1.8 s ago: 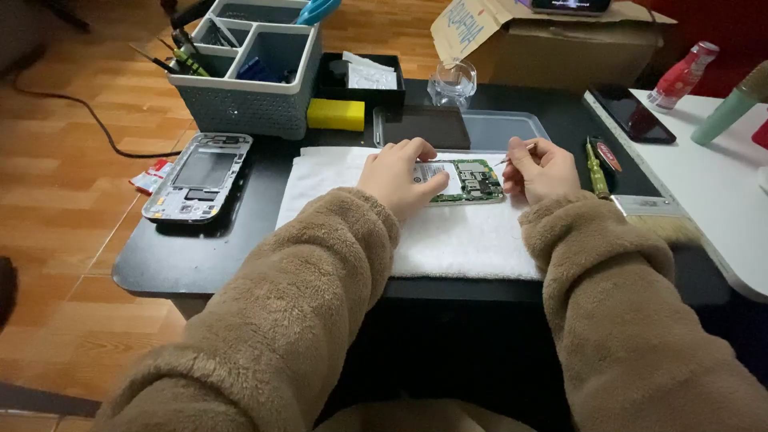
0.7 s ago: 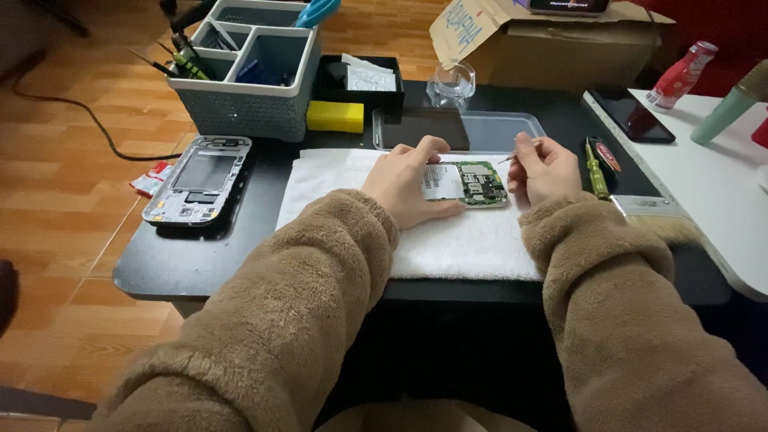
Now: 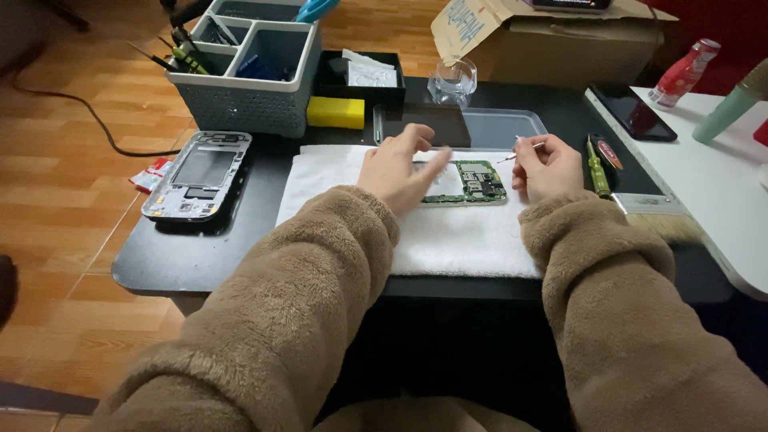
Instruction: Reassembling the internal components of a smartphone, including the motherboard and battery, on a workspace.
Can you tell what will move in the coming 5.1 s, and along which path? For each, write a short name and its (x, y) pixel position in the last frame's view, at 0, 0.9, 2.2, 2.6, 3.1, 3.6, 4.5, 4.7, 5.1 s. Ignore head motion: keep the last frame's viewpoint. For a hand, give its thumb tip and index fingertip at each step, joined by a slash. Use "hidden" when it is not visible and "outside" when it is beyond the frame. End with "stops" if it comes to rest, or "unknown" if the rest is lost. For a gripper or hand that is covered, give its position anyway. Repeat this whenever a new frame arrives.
thin antenna cable: (517, 155) (475, 164) (514, 175) (500, 186) (499, 188) stops
left hand: (452, 152)/(433, 138) (334, 104)/(381, 114) (461, 205)/(446, 152) (460, 203)/(443, 146) stops
right hand: (521, 138)/(517, 150) (471, 150)/(475, 169) (516, 182)/(520, 176) (509, 190)/(496, 181) (499, 191)/(495, 186) stops

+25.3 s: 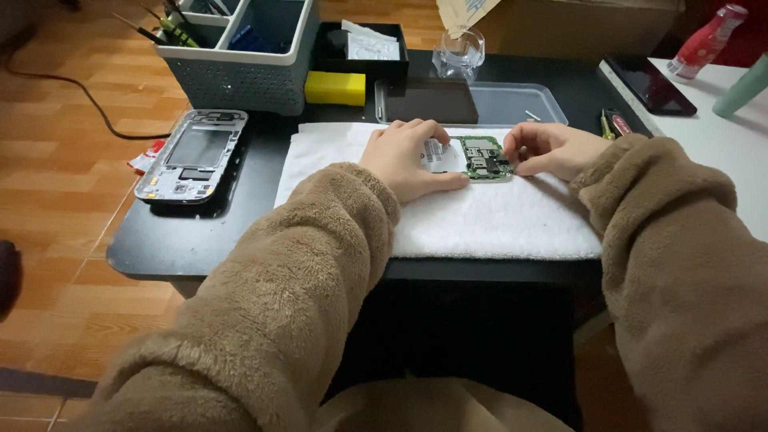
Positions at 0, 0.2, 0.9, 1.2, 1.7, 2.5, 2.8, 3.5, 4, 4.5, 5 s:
thin antenna cable: (512, 167) (513, 167) (510, 167) (511, 168) (476, 178) (424, 176) (426, 173) stops
left hand: (469, 181)/(446, 145) (467, 182)/(446, 144) (469, 183)/(448, 142) (469, 183)/(447, 143) (454, 128)/(445, 124) (396, 145)/(403, 133) (417, 157)/(417, 149) (416, 171)/(426, 167) (418, 176)/(427, 170) (419, 175)/(426, 170) (420, 171)/(431, 165)
right hand: (521, 175)/(507, 156) (519, 178)/(504, 157) (519, 175)/(505, 156) (519, 177)/(503, 158) (525, 152)/(509, 143) (428, 181)/(423, 171) (435, 176)/(429, 168) (431, 172)/(428, 164) (427, 174)/(421, 165) (437, 168)/(429, 164) (438, 169)/(428, 164)

